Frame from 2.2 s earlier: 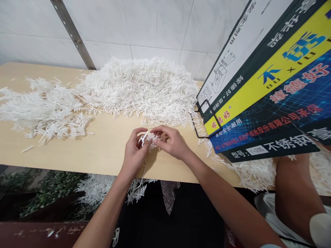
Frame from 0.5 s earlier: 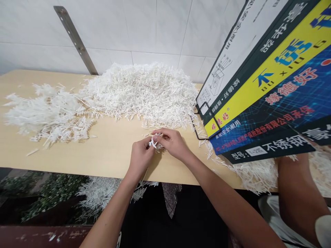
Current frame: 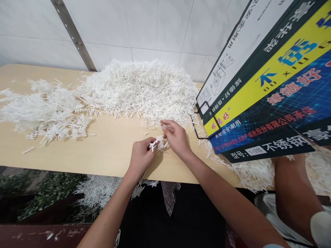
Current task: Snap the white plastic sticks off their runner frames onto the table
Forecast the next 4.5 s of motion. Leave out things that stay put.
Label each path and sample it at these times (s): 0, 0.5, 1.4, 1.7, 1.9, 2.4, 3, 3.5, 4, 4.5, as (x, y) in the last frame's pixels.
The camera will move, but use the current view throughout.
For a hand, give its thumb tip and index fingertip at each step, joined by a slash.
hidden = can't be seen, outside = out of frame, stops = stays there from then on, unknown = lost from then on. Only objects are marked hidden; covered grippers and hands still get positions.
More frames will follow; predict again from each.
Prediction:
small white plastic runner frame: (158, 143) (159, 142) (160, 138) (154, 139) (153, 137) (152, 137) (151, 137) (154, 138) (152, 136) (155, 138)
left hand: (158, 141)/(160, 147) (160, 142)/(162, 147) (160, 138)/(162, 139) (157, 134)/(158, 138) (157, 135)/(157, 138) (154, 134)/(155, 137) (154, 131)/(154, 135) (159, 133)/(159, 135) (156, 133)/(156, 132) (158, 134)/(158, 135)
right hand: (165, 123)/(162, 122) (161, 130)/(160, 137) (168, 122)/(168, 131) (166, 124)/(161, 122) (157, 132)/(155, 134) (166, 124)/(163, 122) (170, 126)/(167, 124) (162, 128)/(159, 133) (155, 135)/(156, 135) (162, 127)/(160, 133)

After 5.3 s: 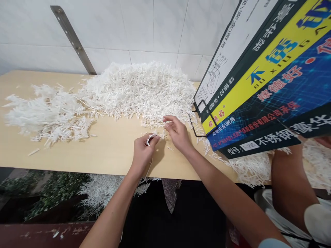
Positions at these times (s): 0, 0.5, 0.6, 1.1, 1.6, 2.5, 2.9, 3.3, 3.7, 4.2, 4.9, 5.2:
small white plastic runner frame: (152, 139) (155, 140) (152, 140) (150, 139) (137, 141) (130, 145) (130, 154) hidden hidden hidden hidden hidden
branched white plastic runner frame with sticks: hidden hidden hidden hidden hidden hidden hidden (183, 221) (170, 205) (151, 197) (164, 172) (163, 169)
left hand: (158, 136)/(156, 145) (162, 137)/(156, 146) (160, 136)/(154, 146) (159, 135)/(156, 143) (143, 138)/(142, 147) (136, 141)/(138, 146) (134, 149)/(137, 153) (169, 215)/(158, 164) (152, 210)/(156, 196) (147, 183)/(156, 180) (158, 178)/(155, 165) (143, 157)/(142, 148)
right hand: (168, 120)/(165, 121) (170, 121)/(167, 126) (175, 118)/(170, 121) (175, 119)/(171, 126) (169, 129)/(165, 130) (174, 180)/(166, 172) (134, 189)/(130, 185) (163, 190)/(154, 190) (204, 191)/(193, 189) unknown

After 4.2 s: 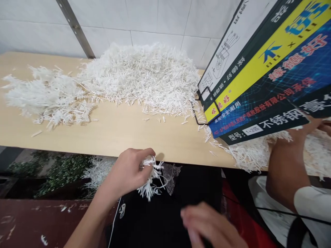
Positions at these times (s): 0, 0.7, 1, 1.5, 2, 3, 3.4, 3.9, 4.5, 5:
branched white plastic runner frame with sticks: (152, 176) (165, 154) (164, 151) (171, 148) (164, 144) (165, 154) (167, 155) (169, 154) (170, 156) (171, 157)
left hand: (148, 164)/(157, 161) (159, 160)/(157, 149) (144, 139)/(144, 131) (167, 143)/(160, 136) (168, 135)/(161, 130) (162, 129)/(162, 137) (166, 129)/(165, 141) (166, 131)/(163, 145) stops

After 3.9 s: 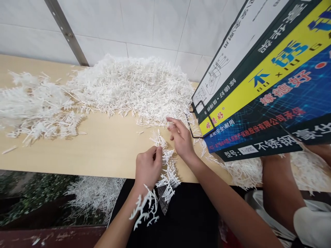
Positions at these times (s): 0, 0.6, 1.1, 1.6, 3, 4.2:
branched white plastic runner frame with sticks: (164, 174) (165, 175) (166, 177) (164, 179) (164, 184) (160, 183)
right hand: (170, 125)/(166, 121) (172, 125)/(171, 124) (172, 128)/(169, 132) (153, 147)/(154, 141) (177, 122)/(173, 131) (163, 132)/(164, 140)

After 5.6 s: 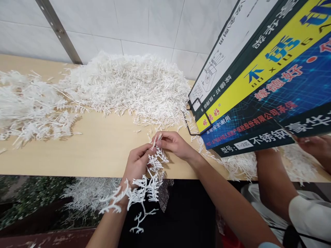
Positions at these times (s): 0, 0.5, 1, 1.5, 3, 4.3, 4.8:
branched white plastic runner frame with sticks: (148, 180) (146, 185) (143, 182) (147, 178) (156, 181) (159, 180) (161, 179)
left hand: (159, 147)/(158, 153) (156, 151)/(152, 161) (154, 145)/(150, 155) (154, 146)/(151, 156) (163, 148)/(161, 160) (162, 148)/(156, 161) (162, 149)/(156, 163)
right hand: (156, 143)/(155, 145) (165, 128)/(165, 134) (154, 143)/(152, 144) (161, 130)/(155, 126) (164, 133)/(163, 129) (161, 135)/(161, 141) (161, 135)/(153, 136)

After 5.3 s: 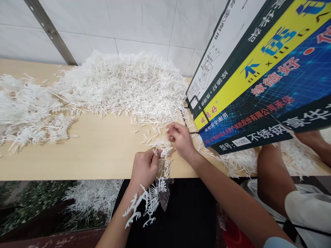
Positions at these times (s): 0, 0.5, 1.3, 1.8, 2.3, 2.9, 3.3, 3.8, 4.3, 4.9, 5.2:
left hand: (159, 150)/(153, 165) (160, 150)/(155, 163) (159, 149)/(156, 162) (157, 151)/(155, 162) (156, 147)/(151, 164) (154, 146)/(156, 156) (154, 146)/(156, 157) (155, 145)/(155, 158) (149, 144)/(150, 160) stops
right hand: (166, 126)/(169, 131) (156, 141)/(154, 144) (156, 140)/(158, 144) (159, 132)/(154, 139) (163, 126)/(157, 127) (158, 137)/(164, 145) (162, 136)/(171, 143) (166, 141)/(171, 146) (174, 128)/(174, 133) (166, 133)/(161, 121) (170, 131)/(164, 121)

